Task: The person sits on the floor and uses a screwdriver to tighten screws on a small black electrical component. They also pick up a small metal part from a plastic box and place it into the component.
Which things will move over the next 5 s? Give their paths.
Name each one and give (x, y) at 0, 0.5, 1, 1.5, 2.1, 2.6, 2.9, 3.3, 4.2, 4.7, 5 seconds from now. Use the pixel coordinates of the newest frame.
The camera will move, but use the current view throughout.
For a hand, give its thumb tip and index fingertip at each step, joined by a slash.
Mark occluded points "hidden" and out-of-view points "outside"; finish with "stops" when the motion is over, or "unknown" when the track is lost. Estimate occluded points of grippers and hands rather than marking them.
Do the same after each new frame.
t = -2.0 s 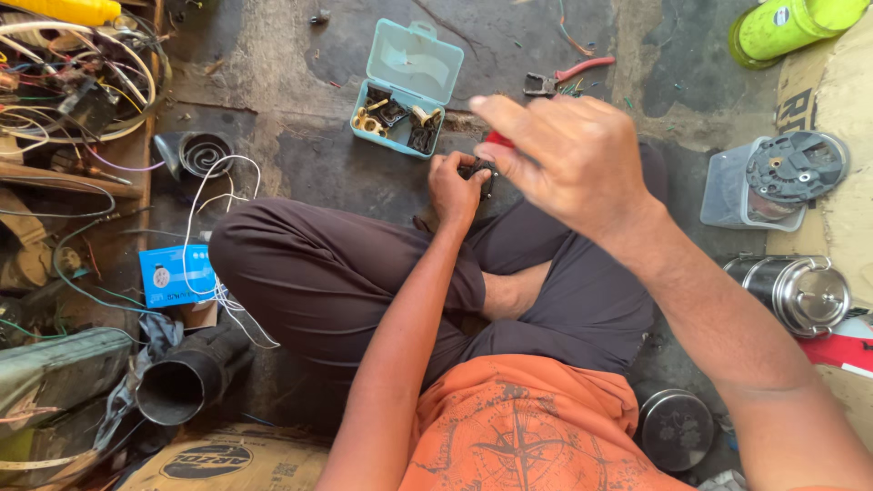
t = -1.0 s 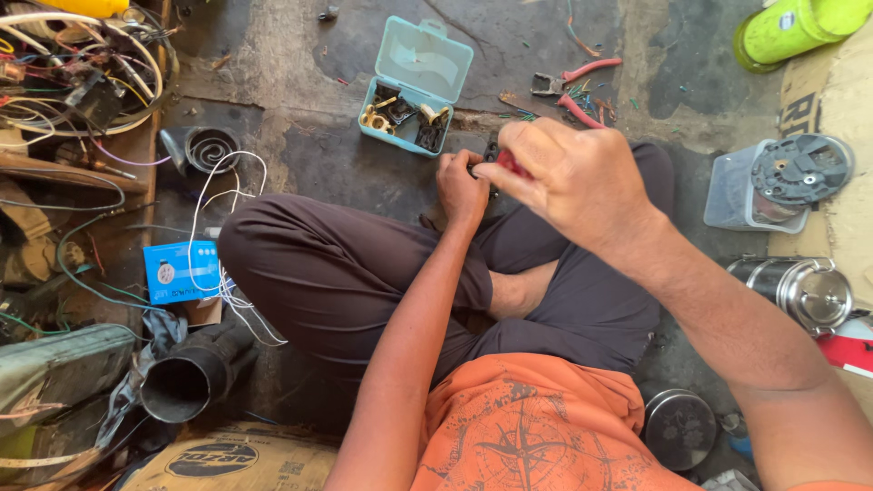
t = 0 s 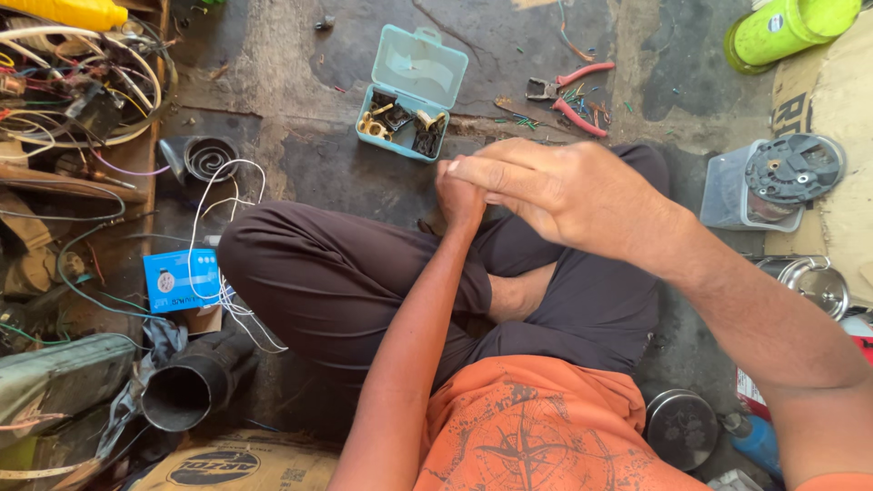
red-handled screwdriver: (500, 166) (498, 167) (642, 186) (611, 214) (604, 210) (602, 210) (606, 191) (593, 204) (601, 200) (603, 201) (593, 202)
small black electrical component: (479, 172) (483, 169) (503, 189) (499, 198) stops
left hand: (483, 168)/(473, 161) (494, 178)/(472, 171) (504, 192)/(507, 170) (501, 194)/(501, 183) (506, 193)/(505, 185) (505, 192)/(504, 184) (502, 190)/(501, 182) (502, 190)/(503, 183) (500, 195)/(495, 182) stops
right hand: (490, 201)/(458, 164) (505, 188)/(504, 142) (678, 201)/(738, 183) (634, 231)/(678, 216) (628, 227)/(668, 209) (631, 229)/(668, 205) (650, 213)/(674, 157) (625, 230)/(650, 181) (620, 202)/(661, 176) (636, 197)/(666, 164) (616, 217)/(643, 190)

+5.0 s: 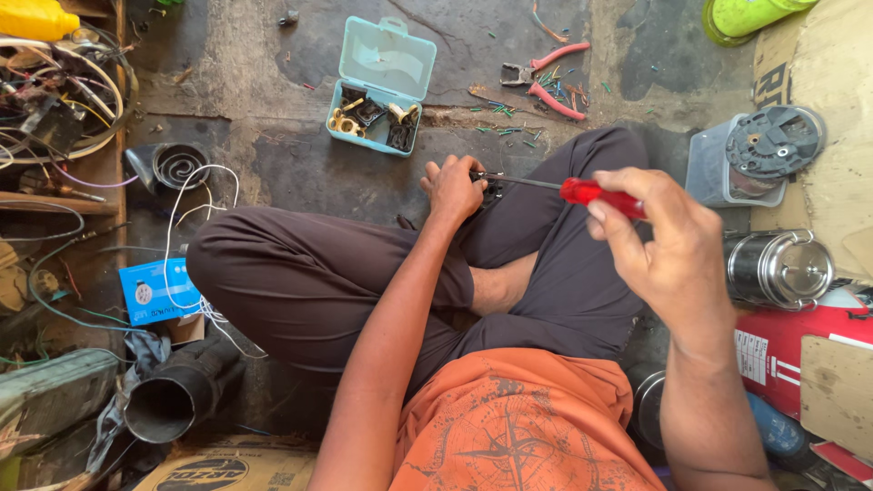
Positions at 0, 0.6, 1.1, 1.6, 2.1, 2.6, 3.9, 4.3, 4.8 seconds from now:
red-handled screwdriver: (567, 188) (581, 202) (594, 203) (587, 196) (590, 190) (585, 174) (579, 194) (588, 176) (582, 191)
right hand: (591, 203)/(616, 173) (654, 233)/(609, 208) (622, 237)/(633, 177) (651, 216)/(614, 189) (656, 216)/(597, 191) (617, 199)/(600, 161) (631, 217)/(601, 190) (616, 193)/(598, 166) (630, 217)/(594, 195)

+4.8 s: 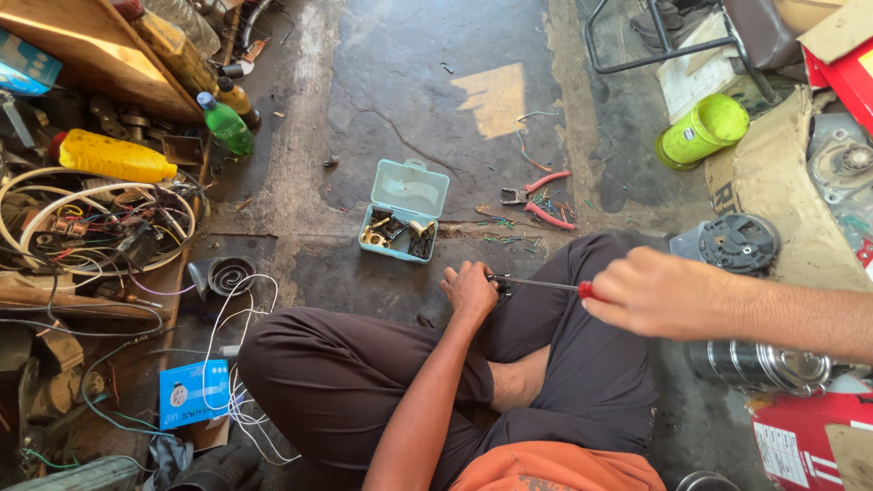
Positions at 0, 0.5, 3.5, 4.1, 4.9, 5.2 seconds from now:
red-handled screwdriver: (582, 289) (575, 278) (580, 284) (558, 257) (567, 276) (564, 283)
right hand: (630, 311)/(594, 292) (619, 301)/(587, 279) (611, 308)/(596, 274) (592, 266)/(579, 240) (604, 292)/(571, 269) (574, 288)/(578, 278)

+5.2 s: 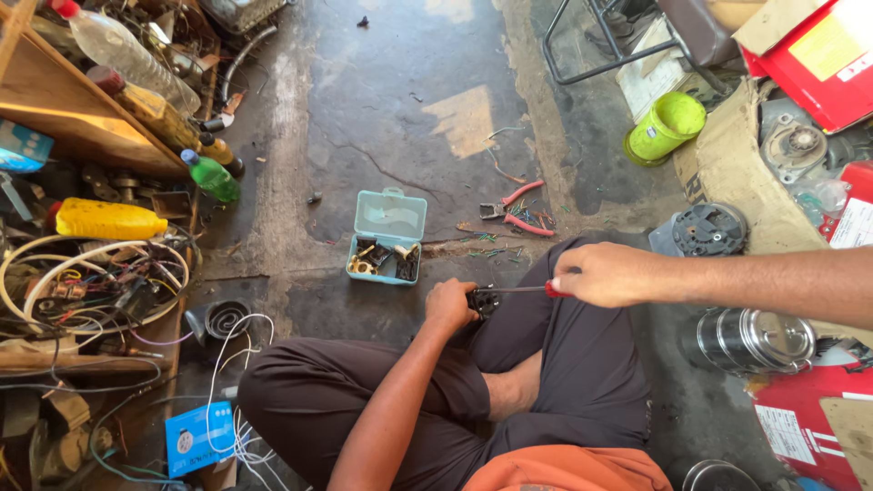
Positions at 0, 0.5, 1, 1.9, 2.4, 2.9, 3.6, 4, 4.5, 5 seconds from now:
red-handled screwdriver: (550, 288) (544, 292) (557, 283) (546, 279) (563, 286) (584, 284) (585, 285) (584, 284) (575, 277) (585, 274)
left hand: (475, 317)/(476, 288) (477, 316)/(478, 287) (476, 316)/(477, 287) (477, 315)/(479, 289) (476, 318)/(478, 290) (486, 307)/(474, 285) (500, 291)/(498, 285) (500, 291)/(497, 284) stops
right hand: (559, 292)/(563, 282) (594, 310)/(578, 294) (589, 297)/(572, 284) (591, 295)/(558, 276) (574, 304)/(555, 285) (612, 303)/(587, 286) (609, 304)/(587, 284) (615, 302)/(586, 283) (625, 291)/(582, 278) (620, 285)/(608, 258)

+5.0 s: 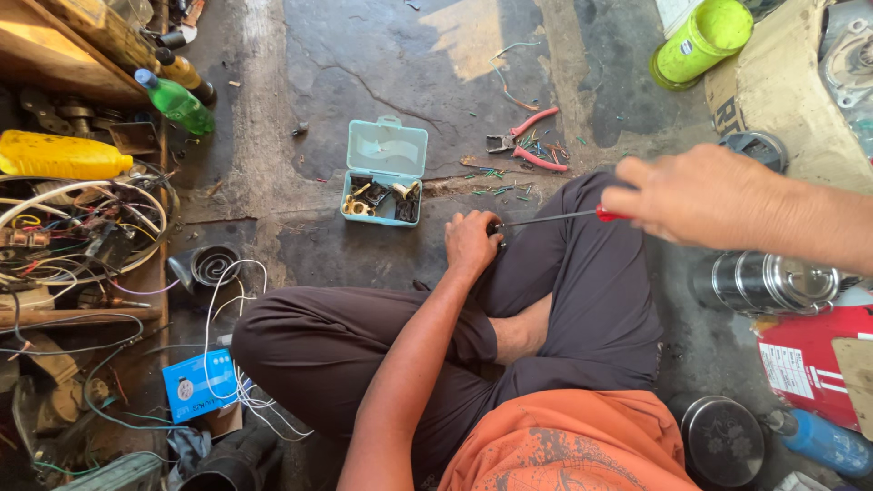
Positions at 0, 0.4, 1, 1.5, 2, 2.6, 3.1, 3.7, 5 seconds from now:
right hand: (638, 224)/(627, 195) (621, 219)/(628, 195) (639, 226)/(620, 199) (648, 226)/(616, 202) (615, 227)/(610, 193) (631, 228)/(612, 197) (626, 229)/(612, 199) (635, 242)/(600, 225) (635, 226)/(601, 215)

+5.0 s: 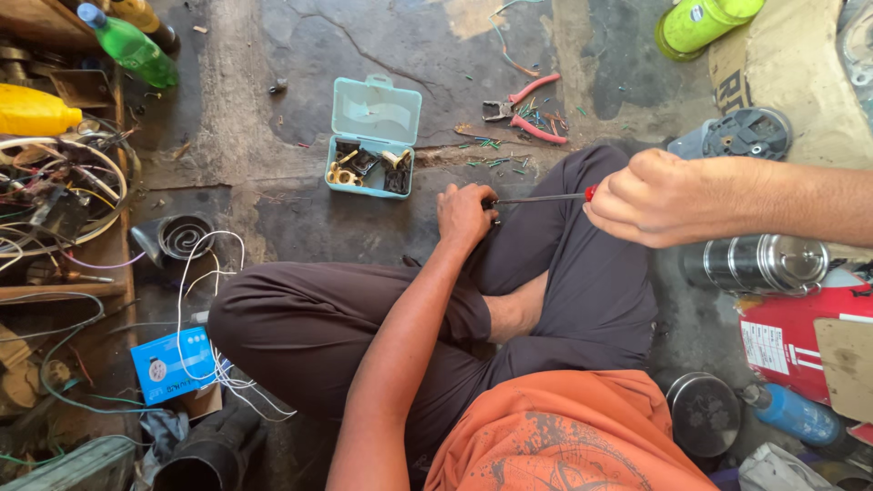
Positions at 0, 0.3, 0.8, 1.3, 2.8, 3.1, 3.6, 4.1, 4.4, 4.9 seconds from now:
red-handled screwdriver: (588, 195) (606, 183) (604, 181) (602, 177) (583, 132) (579, 138) (575, 129) (561, 117) stops
small black electrical component: (488, 209) (490, 207) (479, 201) (479, 200) (482, 199) (479, 197) (465, 198) stops
left hand: (494, 214)/(493, 200) (493, 213)/(492, 199) (490, 205)/(485, 186) (492, 197)/(487, 194) (494, 200)/(484, 192) (491, 200)/(480, 193) (480, 201)/(467, 194) stops
right hand: (637, 203)/(602, 191) (627, 200)/(613, 169) (641, 200)/(615, 170) (636, 196)/(614, 168) (629, 117)/(621, 78) (623, 101)/(644, 58) (615, 94)/(632, 54) (589, 81)/(602, 46) (611, 65)/(627, 30) (606, 65)/(610, 37)

